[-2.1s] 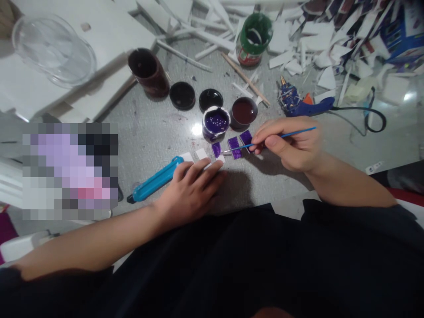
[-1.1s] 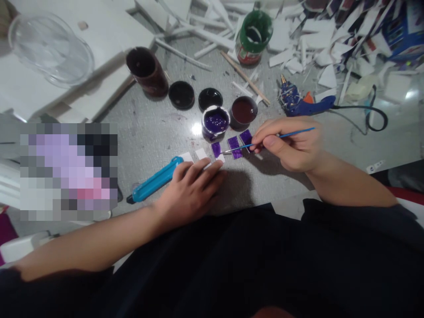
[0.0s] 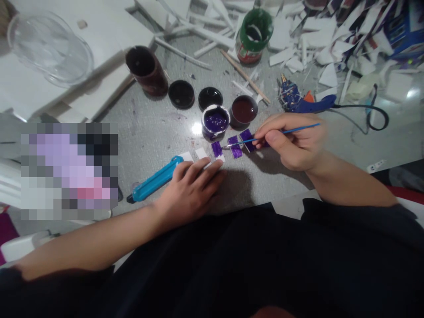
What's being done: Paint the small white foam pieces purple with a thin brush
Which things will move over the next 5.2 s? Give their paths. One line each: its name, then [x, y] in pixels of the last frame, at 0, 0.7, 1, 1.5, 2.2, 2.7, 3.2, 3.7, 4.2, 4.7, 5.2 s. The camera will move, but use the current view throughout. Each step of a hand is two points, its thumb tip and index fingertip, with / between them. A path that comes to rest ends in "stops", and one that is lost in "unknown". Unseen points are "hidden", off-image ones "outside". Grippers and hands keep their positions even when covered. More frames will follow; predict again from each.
thin blue paintbrush: [269, 136] [272, 119] [258, 126] [262, 122] [272, 119] [284, 116] [287, 119] [279, 131] [261, 140] [265, 138] [274, 133]
right hand: [263, 136]/[254, 142] [275, 126]/[261, 120] [263, 137]/[243, 130] [272, 132]/[251, 122] [286, 127]/[265, 119] [313, 106]/[276, 113] [309, 110]/[278, 114] [280, 135]/[264, 128] [259, 156]/[244, 143] [268, 153]/[249, 142] [295, 140]/[264, 134]

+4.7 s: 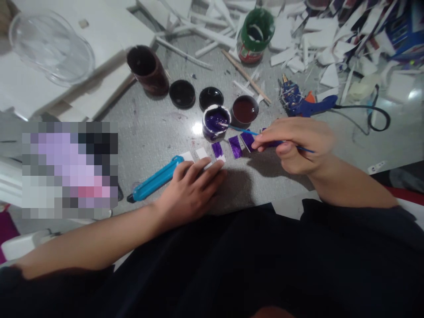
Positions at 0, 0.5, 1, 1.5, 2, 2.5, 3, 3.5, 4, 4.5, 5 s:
thin blue paintbrush: [266, 138] [275, 133] [283, 137] [271, 143] [270, 142] [269, 143] [269, 143] [270, 144] [268, 144] [263, 148] [260, 148]
right hand: [269, 154]/[250, 142] [296, 141]/[265, 134] [298, 129]/[273, 140] [278, 139]/[258, 148] [275, 140]/[257, 147] [276, 141]/[256, 150] [277, 142]/[257, 150] [282, 142]/[259, 151] [279, 143]/[256, 150] [257, 154]/[247, 157] [257, 157]/[246, 158]

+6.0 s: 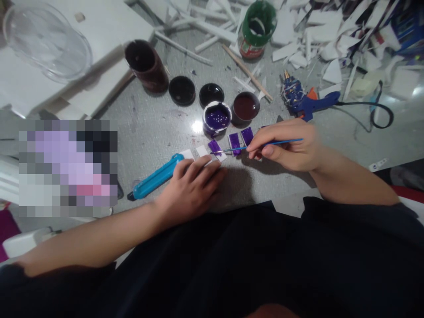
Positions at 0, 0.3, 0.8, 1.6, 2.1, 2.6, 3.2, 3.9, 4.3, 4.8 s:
thin blue paintbrush: [256, 147] [257, 147] [256, 147] [254, 147] [253, 148] [252, 149] [252, 149] [266, 140] [276, 137] [273, 140]
right hand: [254, 157]/[244, 155] [254, 158]/[244, 155] [253, 159]/[242, 156] [251, 160]/[241, 156] [250, 159]/[240, 157] [249, 159]/[239, 158] [250, 158]/[239, 158] [268, 147]/[252, 147] [281, 140]/[260, 144] [279, 141]/[259, 146]

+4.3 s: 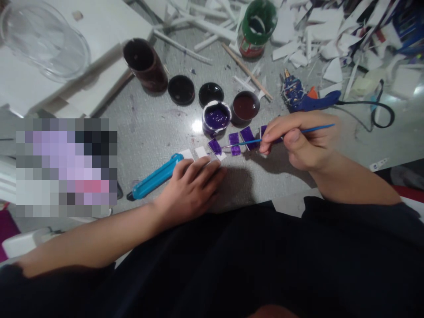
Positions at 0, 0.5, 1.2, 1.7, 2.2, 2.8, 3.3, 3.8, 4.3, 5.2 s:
thin blue paintbrush: [276, 137] [273, 140] [269, 138] [272, 138] [269, 137] [270, 138] [264, 138] [265, 141] [267, 143] [267, 144]
right hand: [280, 139]/[260, 144] [279, 141]/[259, 146] [274, 137]/[257, 145] [275, 135]/[258, 145] [278, 132]/[258, 144] [277, 136]/[256, 147] [277, 136]/[251, 144] [269, 141]/[252, 149] [272, 141]/[255, 151] [274, 144]/[253, 151]

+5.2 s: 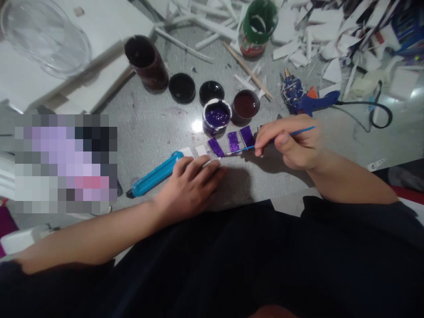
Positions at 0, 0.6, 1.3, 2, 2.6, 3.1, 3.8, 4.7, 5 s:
thin blue paintbrush: [266, 142] [263, 141] [265, 145] [259, 150] [283, 136] [289, 133] stops
left hand: [215, 186]/[223, 169] [215, 186]/[223, 168] [214, 186]/[224, 168] [214, 187]/[224, 169] [211, 188]/[227, 173] [220, 209]/[225, 192] [215, 201]/[195, 192] [180, 160]/[180, 173] [173, 153]/[181, 169]
right hand: [274, 142]/[252, 149] [270, 143]/[251, 150] [257, 150]/[250, 154] [247, 160]/[246, 161] [276, 137]/[257, 144] [285, 133]/[263, 142] [283, 133]/[262, 144] [287, 134]/[263, 144] [287, 135]/[263, 144]

